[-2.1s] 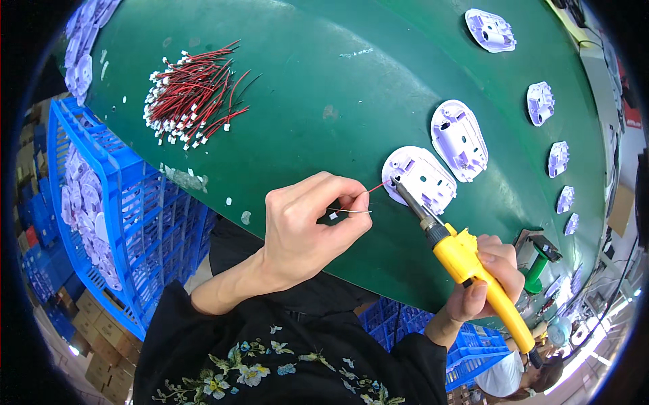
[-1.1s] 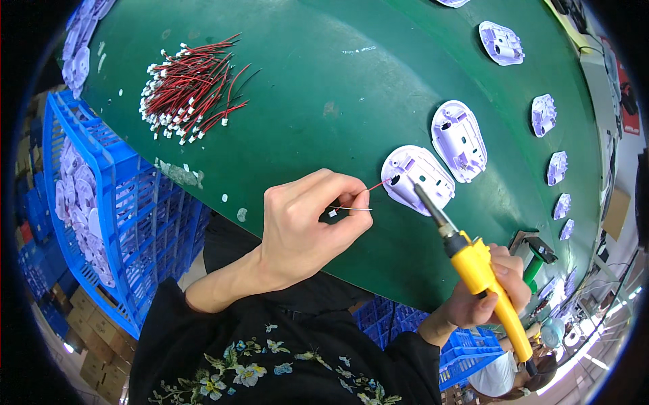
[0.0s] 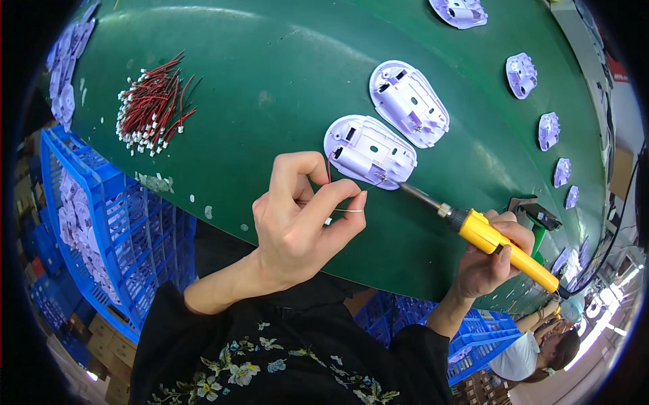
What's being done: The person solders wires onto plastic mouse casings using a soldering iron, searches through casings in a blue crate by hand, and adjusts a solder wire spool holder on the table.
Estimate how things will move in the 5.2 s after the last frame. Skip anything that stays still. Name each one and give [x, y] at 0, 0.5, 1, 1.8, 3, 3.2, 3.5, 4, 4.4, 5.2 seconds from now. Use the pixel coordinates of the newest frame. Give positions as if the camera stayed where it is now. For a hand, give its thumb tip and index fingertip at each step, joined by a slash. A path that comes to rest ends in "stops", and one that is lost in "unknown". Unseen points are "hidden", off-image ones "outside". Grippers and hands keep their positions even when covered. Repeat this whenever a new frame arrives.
yellow soldering iron: [484, 234] [475, 232] [474, 234] [514, 213] outside [590, 280] [559, 210] [525, 223] [509, 215] [434, 238]
lavender mouse casing: [409, 103] [409, 103] [409, 103] [409, 103] [409, 103] [409, 103] [402, 130] [363, 138] stops
red and black wire with white connector: [331, 182] [329, 178] [329, 206] [328, 190] hidden hidden hidden hidden hidden hidden
red and black wire with white connector: hidden hidden hidden hidden hidden hidden hidden [185, 110] [274, 168] [305, 169]
silver solder wire: [349, 211] [344, 208] [345, 207] [340, 204] [274, 254] [262, 263] [234, 248] [199, 227] [240, 175] [280, 186]
left hand: [344, 196]/[343, 188] [348, 195]/[347, 186] [345, 196]/[346, 187] [344, 203]/[345, 183] [106, 186]/[92, 175] [287, 166]/[289, 118] [379, 161]/[395, 137] [192, 112]/[179, 106] [253, 164]/[253, 152] [291, 175]/[289, 161]
right hand: [505, 254]/[501, 226] [495, 250]/[494, 223] [496, 252]/[494, 224] [528, 266]/[522, 214] unknown

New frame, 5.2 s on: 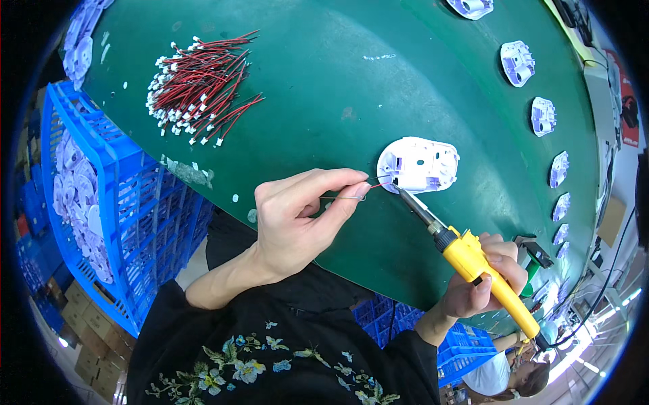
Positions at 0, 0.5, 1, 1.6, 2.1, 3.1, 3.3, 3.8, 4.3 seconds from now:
yellow soldering iron: [469, 258] [465, 256] [464, 254] [479, 255] [463, 252] [461, 247] [475, 249] [498, 247] [505, 232]
lavender mouse casing: [418, 165] [418, 165] [418, 165] [418, 165] [418, 165] [418, 165] [418, 165] [410, 153] [402, 146]
red and black wire with white connector: [370, 185] [368, 185] [367, 183] [364, 182] [364, 178] [363, 176] [364, 174] [361, 170] [374, 188]
silver solder wire: [343, 197] [342, 196] [341, 194] [339, 193] [340, 190] [339, 188] [340, 186] [339, 184] [404, 202]
left hand: [354, 188]/[356, 175] [351, 185]/[356, 171] [347, 182]/[353, 167] [350, 182]/[351, 168] [349, 179]/[350, 165] [348, 176]/[350, 162] [348, 175]/[350, 162] [349, 176]/[352, 163] [393, 185]/[406, 177]
right hand: [482, 282]/[493, 258] [477, 282]/[491, 256] [476, 279]/[491, 255] [494, 280]/[503, 255] [477, 276]/[491, 251] [477, 273]/[490, 247] [490, 274]/[500, 246] [512, 274]/[520, 244] [520, 250]/[521, 231]

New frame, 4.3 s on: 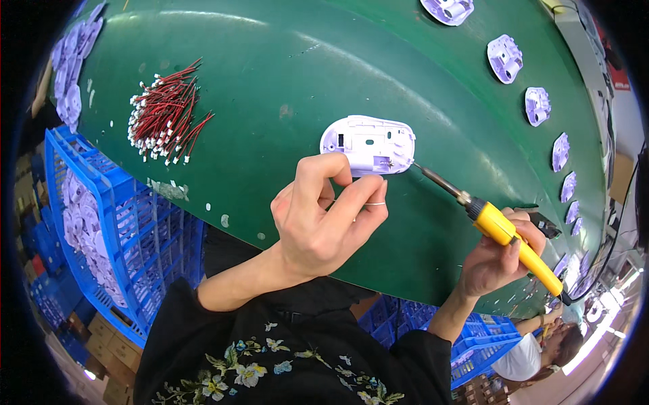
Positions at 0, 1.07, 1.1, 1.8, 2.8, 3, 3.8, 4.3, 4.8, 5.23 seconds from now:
yellow soldering iron: [497, 225] [474, 220] [474, 220] [496, 220] [554, 244] [560, 254] [551, 360] [521, 253] [458, 202] [418, 117]
lavender mouse casing: [368, 145] [367, 141] [367, 141] [367, 141] [98, 321] hidden hidden hidden hidden hidden
silver solder wire: [373, 204] [361, 191] [361, 191] [308, 184] [171, 347] [164, 336] [191, 280] [217, 366] [259, 398] [257, 385]
left hand: [363, 187]/[370, 178] [359, 184]/[360, 174] [358, 183]/[360, 174] [342, 198]/[339, 176] [106, 330]/[104, 329] [108, 319]/[107, 319] [91, 206]/[146, 184] [90, 336]/[122, 332] [152, 392]/[217, 382] [167, 366]/[238, 361]
right hand: [515, 245]/[516, 223] [491, 239]/[496, 217] [491, 239]/[496, 216] [508, 242]/[511, 220] [593, 276]/[570, 236] [582, 270]/[575, 231] [554, 367]/[553, 356] [546, 252]/[531, 247] [479, 192]/[465, 193] [457, 131]/[443, 121]

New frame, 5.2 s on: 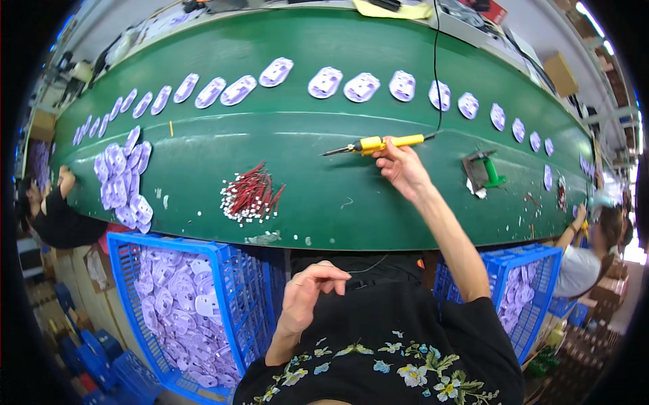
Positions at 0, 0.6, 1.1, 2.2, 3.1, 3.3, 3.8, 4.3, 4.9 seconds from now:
yellow soldering iron: [371, 146] [342, 145] [346, 137] [301, 136] stops
silver solder wire: [360, 271] [357, 250] [359, 245] [291, 261] [285, 211] [299, 254] [308, 265] [312, 256] [319, 249]
heap of lavender mouse casings: [180, 314] [180, 314] [180, 314] [180, 314] [181, 316] [187, 314] [187, 314] [186, 320] [195, 311]
left hand: [308, 280]/[345, 273] [315, 253]/[346, 250] [320, 249]/[348, 247] [243, 254]/[267, 225] [159, 267]/[148, 260] [165, 252]/[156, 246] [173, 308]/[162, 298] [158, 292]/[151, 290] [173, 300]/[158, 290]
right hand: [389, 140]/[382, 140] [367, 136]/[357, 140] [370, 119]/[362, 108] [325, 269]/[323, 273] [303, 224]/[312, 236] [287, 229]/[299, 241] [279, 230]/[291, 241] [280, 217]/[293, 229] [282, 199]/[295, 212]

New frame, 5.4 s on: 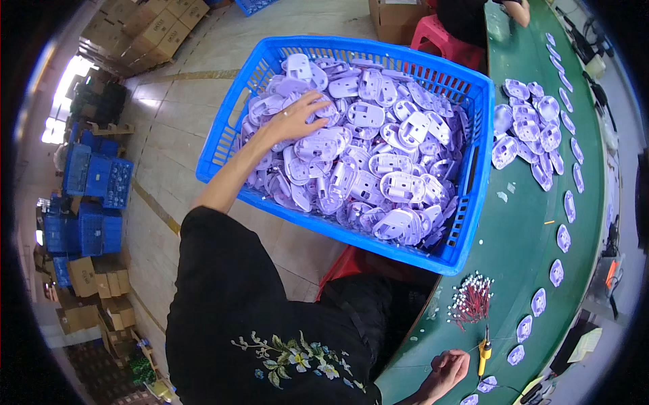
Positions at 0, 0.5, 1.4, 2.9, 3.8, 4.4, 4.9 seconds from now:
silver solder wire: [414, 367] [423, 356] [422, 355] [417, 368] [412, 375] [418, 378] [426, 364]
heap of lavender mouse casings: [357, 150] [356, 146] [350, 148] [366, 149] [381, 149] [361, 144] [346, 147]
left hand: [326, 123]/[331, 106] [326, 100]/[324, 74] [331, 158]/[335, 126] [443, 151]/[449, 125] [422, 217]/[439, 190] [442, 232]/[455, 208] [342, 148]/[354, 122]
right hand: [461, 353]/[447, 357] [468, 338]/[451, 345] [468, 337]/[452, 338] [471, 361]/[456, 360] [468, 370]/[453, 368] [472, 363]/[455, 367] [471, 349]/[460, 351]

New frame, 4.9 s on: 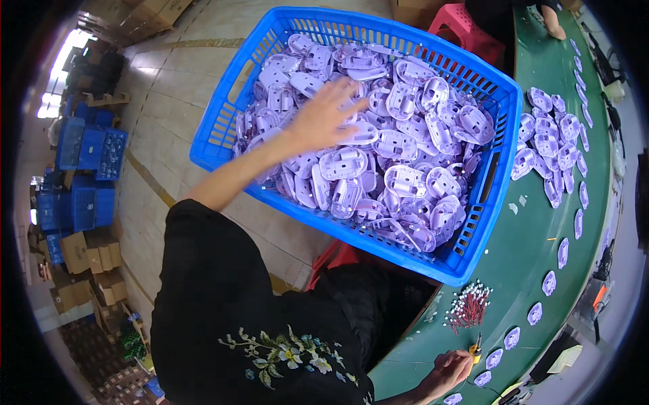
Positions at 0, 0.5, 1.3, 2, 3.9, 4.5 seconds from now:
silver solder wire: [418, 362] [418, 361] [418, 358] [394, 363] outside outside
heap of lavender mouse casings: [365, 140] [365, 140] [369, 136] [377, 141] [458, 392] [458, 392]
left hand: [356, 137]/[373, 110] [254, 119]/[260, 104] [321, 68]/[311, 56] [395, 70]/[397, 52] outside [327, 391]/[326, 403]
right hand: [465, 356]/[454, 357] [470, 358]/[459, 355] [472, 358]/[460, 355] [454, 366]/[442, 360] unknown

